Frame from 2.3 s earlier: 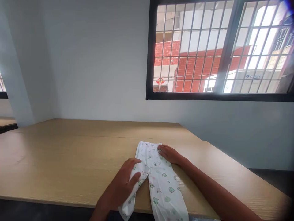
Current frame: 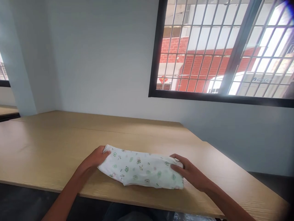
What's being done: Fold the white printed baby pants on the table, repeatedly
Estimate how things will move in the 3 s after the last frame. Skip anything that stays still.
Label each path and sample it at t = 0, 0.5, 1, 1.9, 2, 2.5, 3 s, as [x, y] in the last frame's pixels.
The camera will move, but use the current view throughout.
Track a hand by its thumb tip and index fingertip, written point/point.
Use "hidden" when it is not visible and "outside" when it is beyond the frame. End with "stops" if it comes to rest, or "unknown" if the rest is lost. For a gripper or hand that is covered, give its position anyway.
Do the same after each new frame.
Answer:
white printed baby pants: [142, 169] [142, 168] [141, 168] [154, 174] [154, 175] [150, 169] [149, 165]
left hand: [112, 152]/[108, 156] [112, 151]/[110, 155] [132, 172]/[134, 160] [149, 161]/[151, 161] [147, 151]/[149, 154] [144, 152]/[147, 150] [147, 203]/[153, 181]
right hand: [173, 165]/[171, 165] [173, 164]/[168, 158] [156, 181]/[152, 165] unknown

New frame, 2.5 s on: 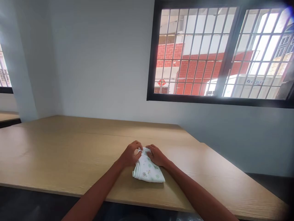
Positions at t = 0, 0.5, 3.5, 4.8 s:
white printed baby pants: [147, 169] [146, 165] [145, 179] [145, 179]
left hand: [141, 153]/[144, 151] [145, 201]/[150, 180] unknown
right hand: [148, 151]/[144, 148] [154, 201]/[146, 178] [154, 174]/[149, 170] [154, 174]/[149, 170]

